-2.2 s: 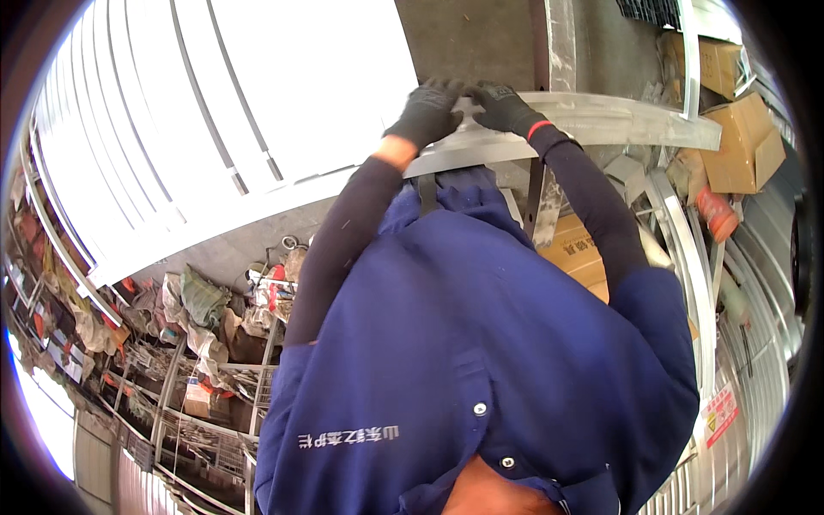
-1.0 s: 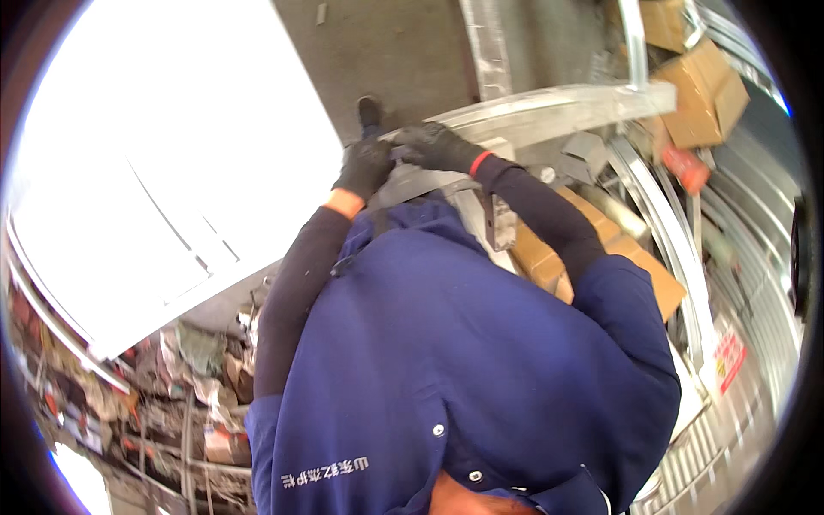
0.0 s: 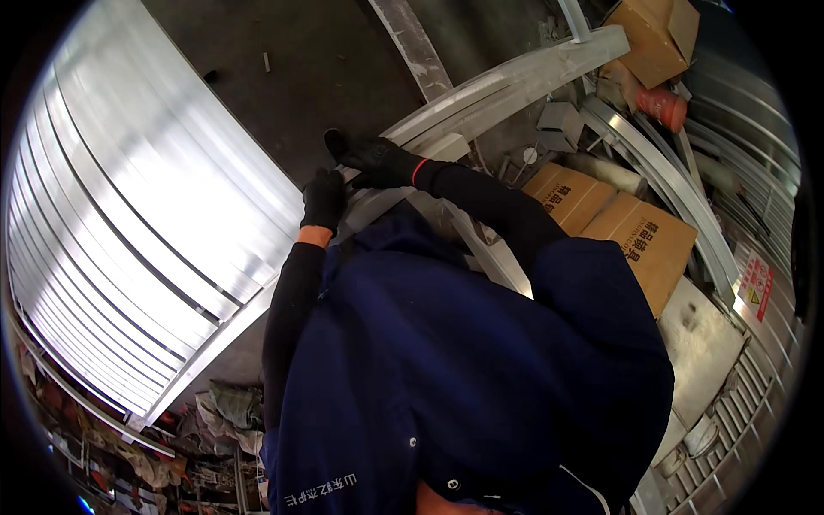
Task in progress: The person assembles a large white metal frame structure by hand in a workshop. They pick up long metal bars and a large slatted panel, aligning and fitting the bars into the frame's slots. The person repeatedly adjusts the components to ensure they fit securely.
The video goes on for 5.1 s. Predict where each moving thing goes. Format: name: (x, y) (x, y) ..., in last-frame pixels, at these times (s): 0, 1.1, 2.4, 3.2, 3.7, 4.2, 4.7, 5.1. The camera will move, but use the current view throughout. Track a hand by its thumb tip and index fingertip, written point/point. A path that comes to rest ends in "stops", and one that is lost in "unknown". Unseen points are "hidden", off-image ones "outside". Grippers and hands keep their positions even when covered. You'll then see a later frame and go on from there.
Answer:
long wide aluminium rail: (251, 313) (251, 313) (251, 313) (251, 313) (251, 313) (251, 313) (251, 313) (196, 364)
long thin square metal tube: hidden (135, 401) (135, 401) (135, 401) (135, 401) (146, 366) (152, 366) (160, 364)
short square metal tube: (412, 126) (354, 209) hidden hidden hidden hidden hidden hidden
set of flat aluminium slats: (135, 206) (167, 292) (177, 204) (108, 246) stops
left hand: (339, 182)/(336, 177) (278, 280)/(270, 270) (268, 367)/(272, 365) (202, 417)/(205, 413) (139, 419)/(136, 416) (127, 391)/(128, 386) (130, 401)/(128, 395) (133, 403)/(130, 397)
right hand: (355, 181)/(341, 160) (390, 170)/(382, 161) (227, 236)/(213, 227) (166, 427)/(166, 425) (145, 427)/(145, 423) (167, 420)/(172, 415) (153, 395)/(165, 389) (155, 392)/(161, 388)

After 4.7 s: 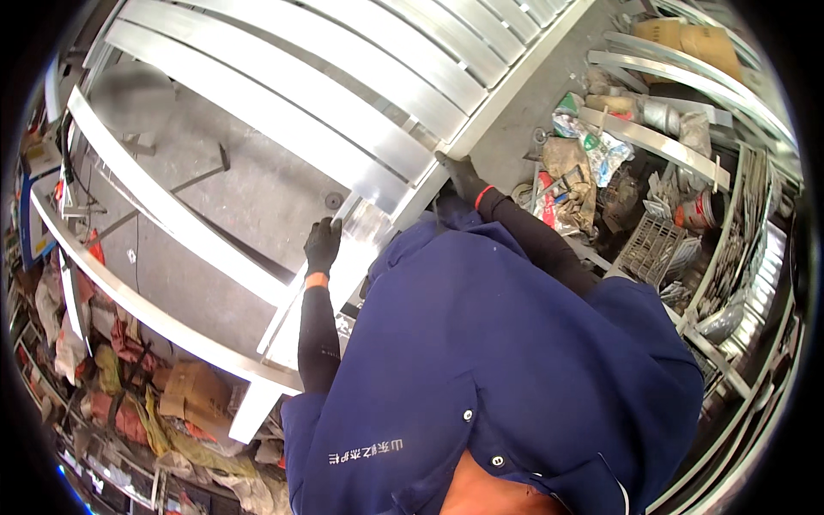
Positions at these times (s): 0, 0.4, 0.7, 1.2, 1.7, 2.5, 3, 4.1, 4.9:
long wide aluminium rail: (534, 58) (542, 60) (538, 61) (552, 37) (550, 41) (559, 33) stops
long thin square metal tube: (418, 129) (427, 137) (427, 138) (470, 95) (500, 66) (478, 28) (478, 28) hidden hidden
set of flat aluminium slats: (399, 45) (399, 45) (399, 45) (399, 45) (399, 45) (399, 45) (399, 45) outside outside
left hand: (340, 222)/(330, 219) (347, 230)/(337, 222) (354, 234)/(344, 223) (353, 231)/(346, 224) (372, 241)/(362, 224) (572, 89)/(574, 62) (591, 16)/outside outside (585, 3)/outside
right hand: (438, 155)/(452, 158) (439, 153)/(444, 156) (435, 154)/(446, 155) (432, 152)/(449, 154) (431, 157)/(445, 159) (574, 105)/(566, 94) (607, 15)/(601, 5) outside outside

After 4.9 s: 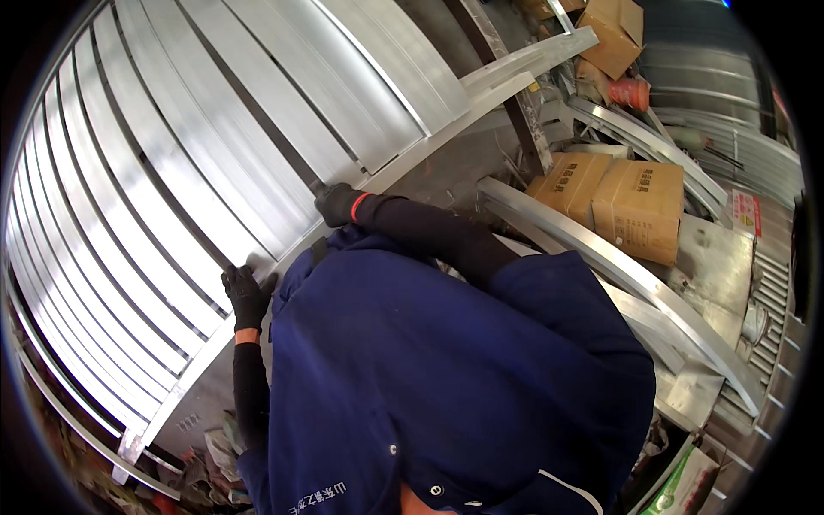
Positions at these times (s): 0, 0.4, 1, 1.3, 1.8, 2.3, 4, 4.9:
set of flat aluminium slats: (167, 180) (168, 225) (134, 235) (129, 254) (153, 277) (153, 277) (292, 23) (310, 63)
left hand: (273, 278)/(251, 271) (283, 285)/(264, 269) (281, 281)/(267, 264) (269, 282)/(253, 272) (220, 317)/(224, 322) (231, 318)/(230, 308) (407, 134)/(388, 141) (388, 128)/(379, 129)
right hand: (330, 212)/(327, 204) (364, 211)/(344, 199) (362, 216)/(346, 195) (359, 218)/(343, 196) (358, 220)/(341, 192) (347, 217)/(332, 186) (435, 105)/(428, 95) (422, 96)/(421, 93)

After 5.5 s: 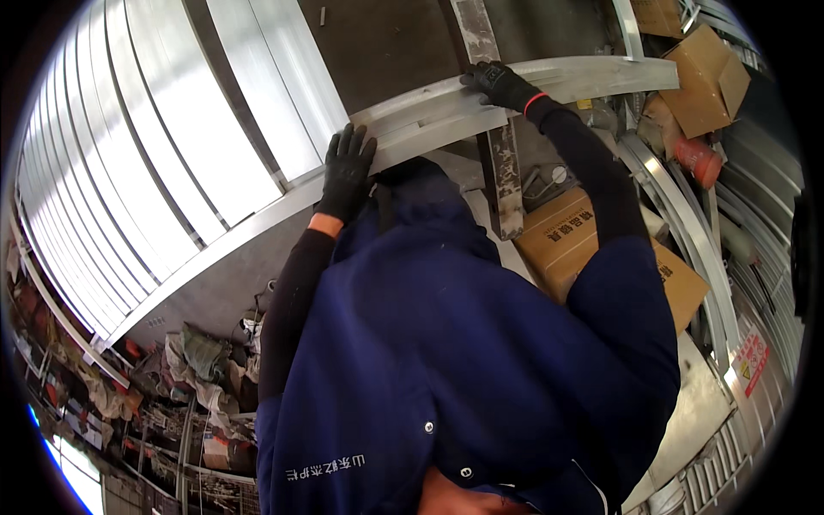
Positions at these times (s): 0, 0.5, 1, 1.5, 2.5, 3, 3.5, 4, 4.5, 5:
long wide aluminium rail: (232, 242) (232, 242) (232, 242) (232, 242) (232, 242) (232, 242) (224, 248) (242, 289) (270, 308) (283, 313)
long thin square metal tube: (277, 178) (280, 183) (280, 188) (281, 179) (288, 164) (285, 163) (302, 166) (260, 210) (252, 253) (263, 268)
short square metal tube: (431, 94) (438, 86) (446, 85) (419, 100) (375, 155) (362, 170) (341, 178) (336, 217) (310, 306) (352, 287)
left hand: (376, 175)/(375, 140) (388, 172)/(387, 136) (388, 171)/(386, 140) (393, 155)/(390, 145) (390, 157)/(389, 157) (327, 198)/(309, 185) (256, 218)/(253, 227) (280, 257)/(274, 261) (293, 289)/(290, 287) (304, 294)/(300, 292)
right hand: (482, 99)/(466, 81) (474, 94)/(473, 83) (472, 88)/(472, 82) (433, 125)/(428, 115) (409, 133)/(407, 118) (410, 133)/(399, 119) (419, 132)/(412, 124) (421, 157)/(410, 141) (408, 212)/(400, 188) (458, 205)/(443, 181)

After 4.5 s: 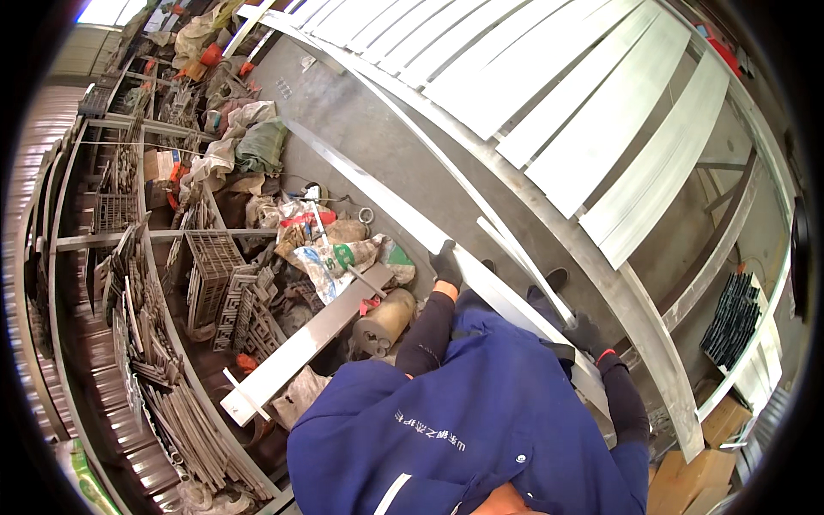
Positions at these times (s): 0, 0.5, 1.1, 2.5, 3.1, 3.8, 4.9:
long wide aluminium rail: (415, 221) (402, 237) (420, 258) (413, 239) (408, 241) (399, 209) (441, 152)
long thin square metal tube: (474, 196) (444, 207) (504, 264) (525, 181) (431, 188) (428, 260) (500, 206)
short square metal tube: (528, 270) (544, 304) (561, 312) (573, 184) (498, 243) (514, 312) (575, 265)
left hand: (449, 244)/(440, 239) (436, 256)/(428, 251) (428, 255)/(435, 262) (447, 246)/(435, 246) (435, 252)/(419, 250) (434, 226)/(436, 227) (486, 165)/(450, 162)
right hand: (563, 326)/(574, 312) (578, 361)/(590, 341) (583, 374)/(600, 350) (594, 205)/(593, 183) (526, 313)/(544, 306) (538, 368)/(560, 343) (593, 304)/(609, 296)

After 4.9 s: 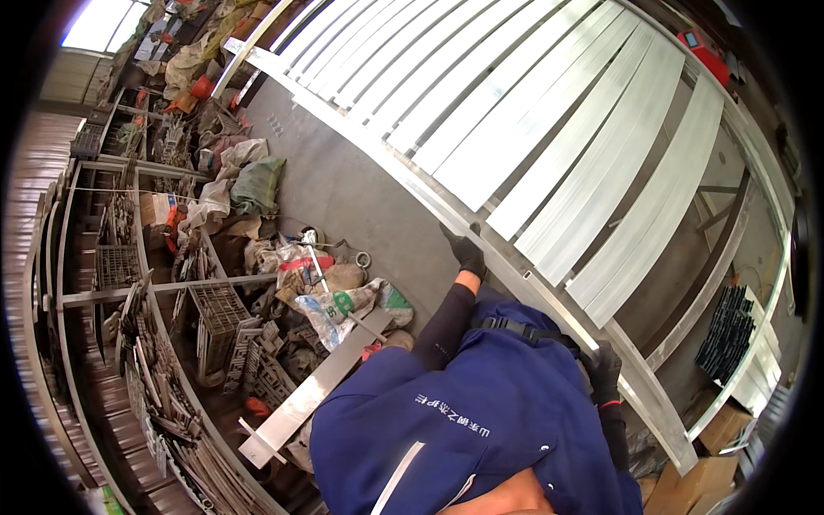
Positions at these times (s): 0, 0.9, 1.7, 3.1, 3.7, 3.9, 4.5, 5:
long wide aluminium rail: (438, 209) (453, 207) (489, 120) stops
long thin square metal tube: (496, 264) (515, 297) (422, 169) (183, 76) (161, 89) (159, 81) (164, 77) (170, 49)
short square metal tube: (566, 319) (542, 352) (522, 247) (175, 62) (158, 79) (158, 77) (152, 77) (162, 46)
left hand: (482, 224)/(447, 219) (475, 203)/(467, 204) (451, 228)/(451, 221) (213, 128)/(225, 123) (173, 91)/(174, 87) (172, 83)/(174, 83) (169, 72)/(171, 72) (175, 47)/(174, 47)
right hand: (581, 356)/(598, 348) (564, 390)/(577, 386) (512, 330)/(525, 306) (179, 75)/(189, 80) (144, 70)/(146, 73) (148, 61)/(149, 64) (244, 64)/(252, 59) (231, 66)/(237, 61)

